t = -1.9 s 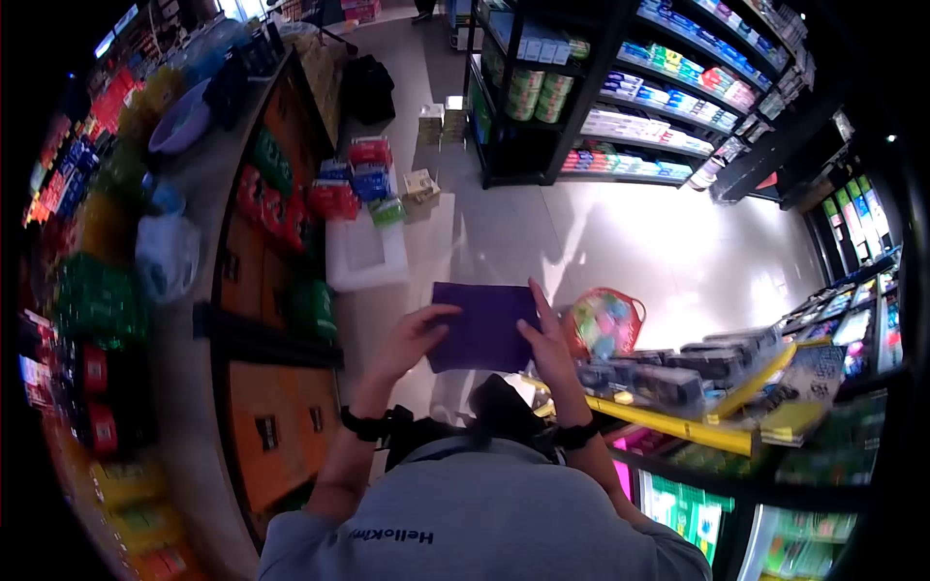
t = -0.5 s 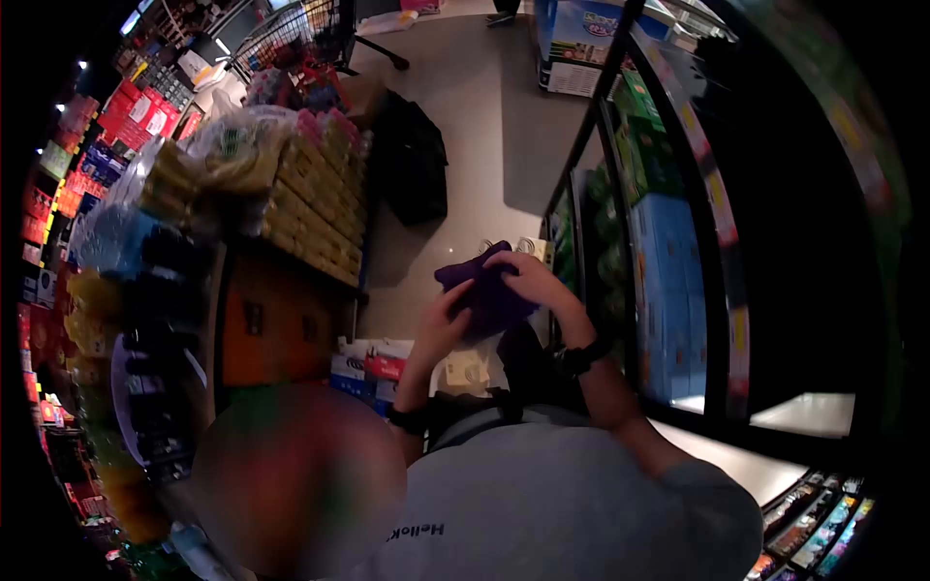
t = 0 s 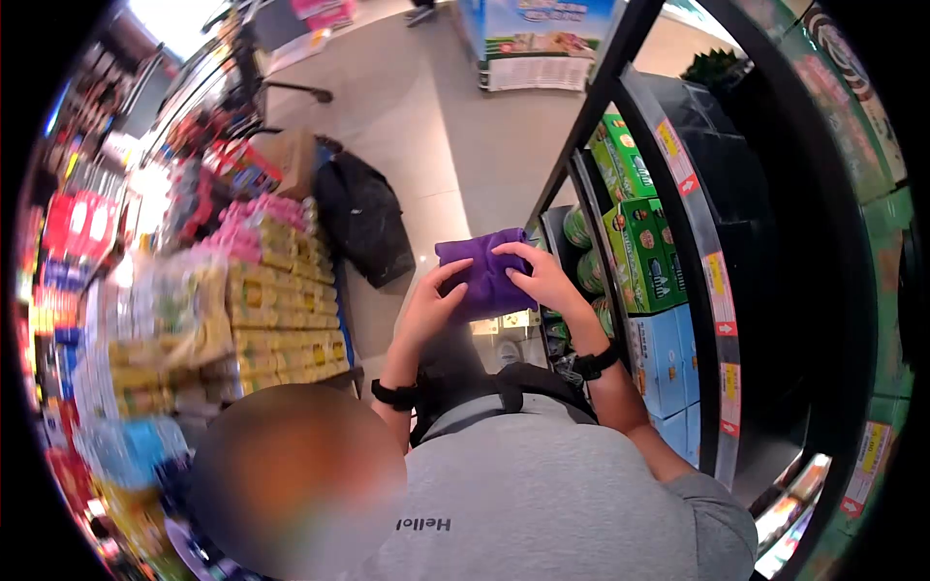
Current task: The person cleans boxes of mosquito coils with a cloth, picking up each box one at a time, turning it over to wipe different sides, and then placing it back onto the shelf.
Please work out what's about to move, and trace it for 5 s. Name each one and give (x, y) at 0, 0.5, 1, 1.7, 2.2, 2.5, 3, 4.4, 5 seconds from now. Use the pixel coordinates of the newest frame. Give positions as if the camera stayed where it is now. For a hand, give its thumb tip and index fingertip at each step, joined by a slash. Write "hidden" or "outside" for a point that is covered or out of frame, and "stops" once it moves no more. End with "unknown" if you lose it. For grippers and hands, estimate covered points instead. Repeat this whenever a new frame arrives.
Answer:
purple cloth: (484, 273) (509, 244) (451, 334) (514, 342) (516, 339) (512, 368) (523, 359) (522, 383) (498, 379)
mosquito coil box: (514, 320) (514, 320) (514, 320) (514, 320) (519, 311) (518, 334) (519, 348) (507, 340) (497, 336)
left hand: (465, 285)/(471, 258) (483, 234)/(513, 230) (450, 310)/(479, 328) (512, 287)/(515, 273) (522, 299)/(525, 292) (506, 325)/(521, 314) (492, 345)/(518, 336) (495, 330)/(510, 323) (495, 318)/(499, 322)
right hand: (509, 271)/(497, 251) (526, 258)/(567, 257) (453, 346)/(456, 338) (512, 340)/(505, 343) (516, 331)/(514, 330) (506, 361)/(507, 360) (495, 341)/(520, 348) (512, 386)/(511, 378) (494, 378)/(494, 375)

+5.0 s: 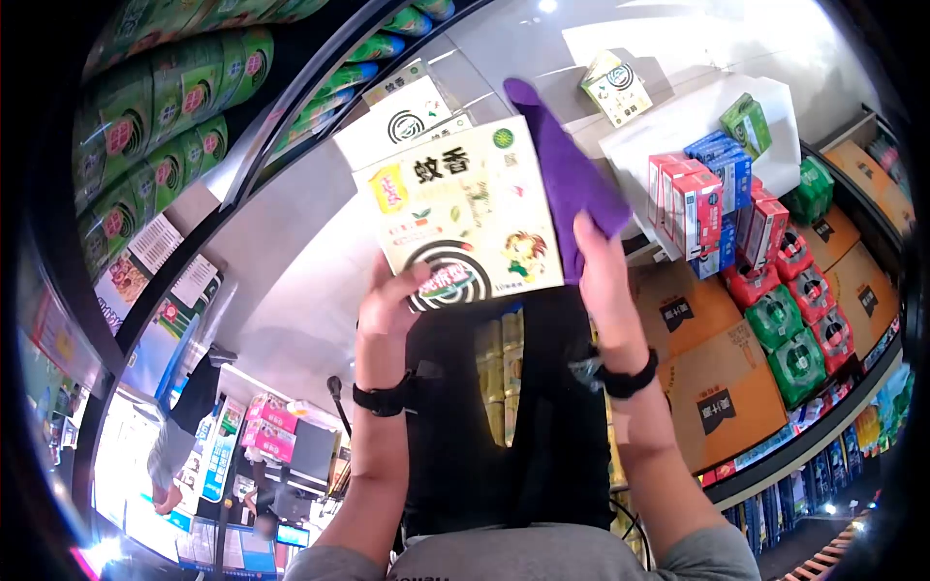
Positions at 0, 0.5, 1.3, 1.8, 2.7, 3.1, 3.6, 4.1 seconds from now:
purple cloth: (573, 177) (525, 196) (545, 129) (523, 166) (560, 180) (543, 210) (546, 164) (478, 210)
mosquito coil box: (462, 218) (408, 175) (440, 187) (487, 264) (477, 247) (456, 231) (471, 242) (449, 171)
left hand: (421, 265)/(430, 220) (401, 228)/(415, 198) (462, 232)/(449, 202) (451, 264)/(384, 160) (445, 270)/(447, 230) (415, 253)/(441, 216) (429, 253)/(445, 221) (409, 218)/(418, 193)
right hand: (575, 206)/(564, 181) (521, 241)/(509, 197) (495, 170)/(504, 140) (541, 199)/(517, 209) (577, 226)/(554, 199) (575, 275)/(557, 226) (565, 224)/(541, 196) (460, 311)/(447, 251)

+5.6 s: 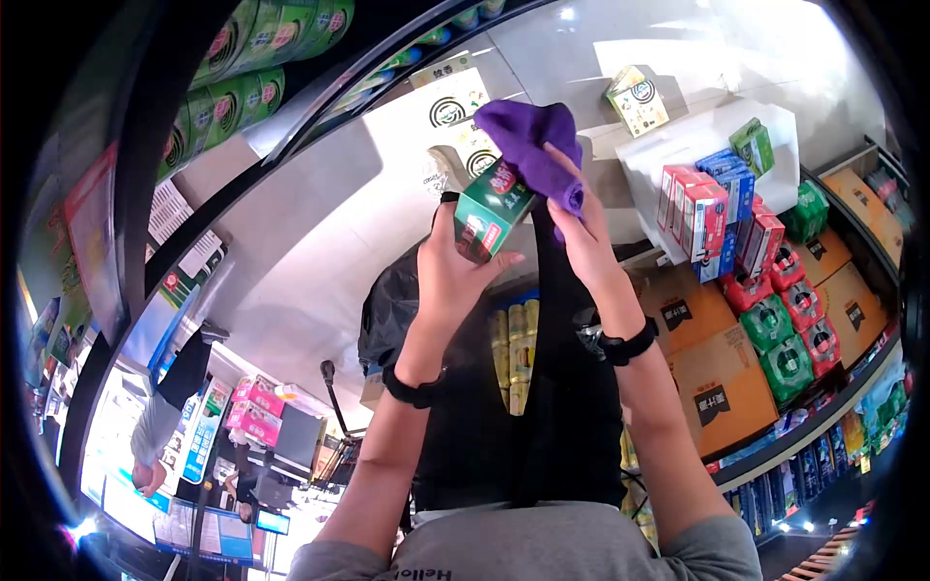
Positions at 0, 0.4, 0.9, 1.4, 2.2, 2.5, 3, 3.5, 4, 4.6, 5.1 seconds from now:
purple cloth: (535, 148) (506, 167) (589, 153) (644, 172) (648, 144) (634, 163) (535, 137) (563, 157) (616, 124) (614, 139) (602, 134)
mosquito coil box: (494, 206) (460, 198) (550, 134) (652, 125) (653, 111) (643, 107) stops
mosquito coil box: (472, 153) (472, 153) (472, 153) (472, 153) (472, 153) (472, 153) (472, 153) (513, 157) (571, 160) (562, 178) (557, 182)
left hand: (525, 251)/(474, 210) (476, 193)/(453, 170) (560, 139)/(547, 133) (634, 124)/(621, 106) (634, 123)/(625, 90) (598, 143)/(595, 121) (456, 151)/(433, 151) (509, 172)/(477, 147) (596, 198)/(561, 155) (583, 215)/(550, 178) (561, 210)/(522, 179)
right hand: (550, 194)/(542, 154) (501, 236)/(508, 181) (570, 204)/(593, 157) (659, 161)/(652, 156) (649, 144)/(654, 140) (642, 170)/(642, 160) (538, 141)/(532, 136) (552, 152)/(545, 150) (595, 180)/(599, 134) (592, 191)/(597, 143) (600, 172)/(605, 128)

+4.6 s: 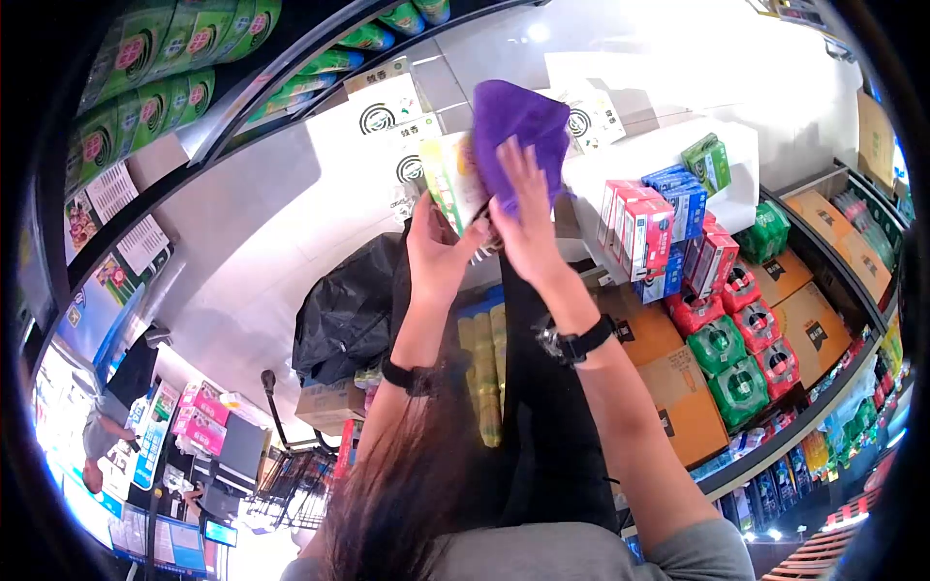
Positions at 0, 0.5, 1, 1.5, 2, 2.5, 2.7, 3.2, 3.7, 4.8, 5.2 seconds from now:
purple cloth: (520, 138) (510, 133) (491, 170) (440, 182) (486, 147) (511, 162) (473, 163) (447, 157) (476, 180) (475, 176) (509, 194)
mosquito coil box: (458, 182) (451, 186) (433, 211) (425, 235) (445, 210) (466, 217) (464, 238) (450, 251) (460, 278) (406, 215) (452, 189)
left hand: (483, 223)/(451, 183) (456, 217)/(421, 185) (454, 242)/(427, 214) (444, 250)/(414, 212) (447, 230)/(419, 198) (435, 239)/(449, 202) (453, 239)/(471, 218) (454, 274)/(486, 256) (450, 282)/(474, 292) (431, 198)/(421, 186) (437, 214)/(441, 191)
right hand: (491, 196)/(501, 143) (503, 175)/(515, 128) (475, 228)/(478, 178) (445, 239)/(425, 205) (485, 183)/(485, 141) (516, 156)/(514, 161) (486, 198)/(473, 180) (467, 181)/(451, 151) (483, 176)/(479, 183) (455, 274)/(447, 178) (451, 234)/(495, 155)

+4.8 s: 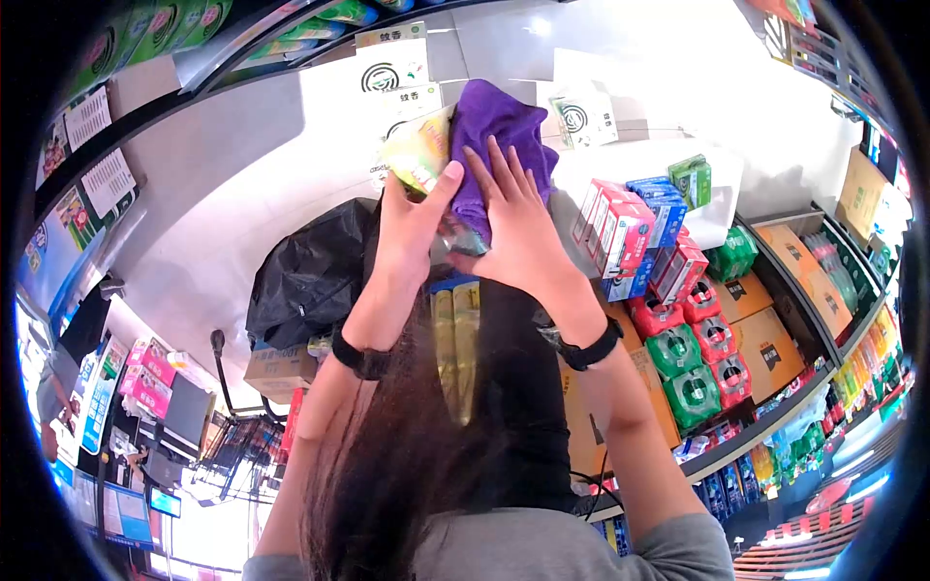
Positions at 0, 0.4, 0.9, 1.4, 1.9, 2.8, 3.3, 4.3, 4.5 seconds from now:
purple cloth: (500, 148) (536, 172) (562, 144) (553, 137) (536, 200) (591, 198) (567, 159) (514, 169) (488, 141)
mosquito coil box: (433, 171) (497, 152) (467, 165) (477, 190) (517, 139) (572, 156) (599, 129) stops
left hand: (455, 161)/(440, 148) (469, 176)/(467, 155) (445, 157)/(430, 137) (462, 187)/(433, 155) (499, 172)/(477, 130) (567, 139)/(553, 133) (594, 117)/(586, 100) (501, 129)/(491, 129) (417, 117)/(399, 109)
right hand: (459, 243)/(474, 144) (471, 200)/(526, 131) (531, 194)/(550, 155) (555, 180)/(542, 162) (550, 182)/(545, 164) (609, 163)/(591, 160) (598, 151)/(580, 147) (525, 158)/(514, 153) (486, 138)/(484, 133)

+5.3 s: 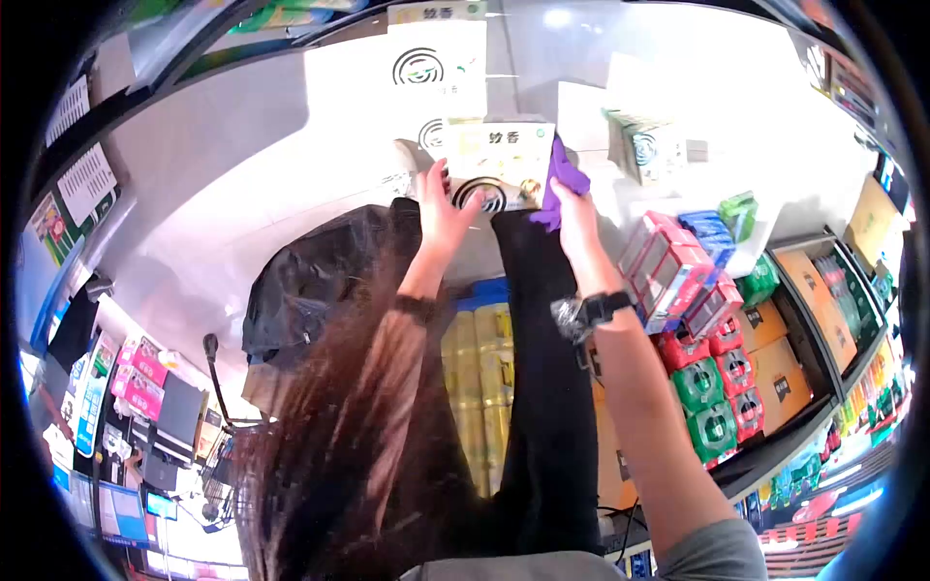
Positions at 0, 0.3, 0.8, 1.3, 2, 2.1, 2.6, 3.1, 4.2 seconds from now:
purple cloth: (561, 184) (641, 269) hidden hidden hidden hidden hidden hidden hidden
mosquito coil box: (498, 167) (588, 231) hidden hidden hidden hidden hidden hidden hidden
left hand: (474, 188)/(446, 157) (542, 241)/(503, 183) unknown
right hand: (552, 174)/(548, 166) (641, 252)/(638, 238) unknown

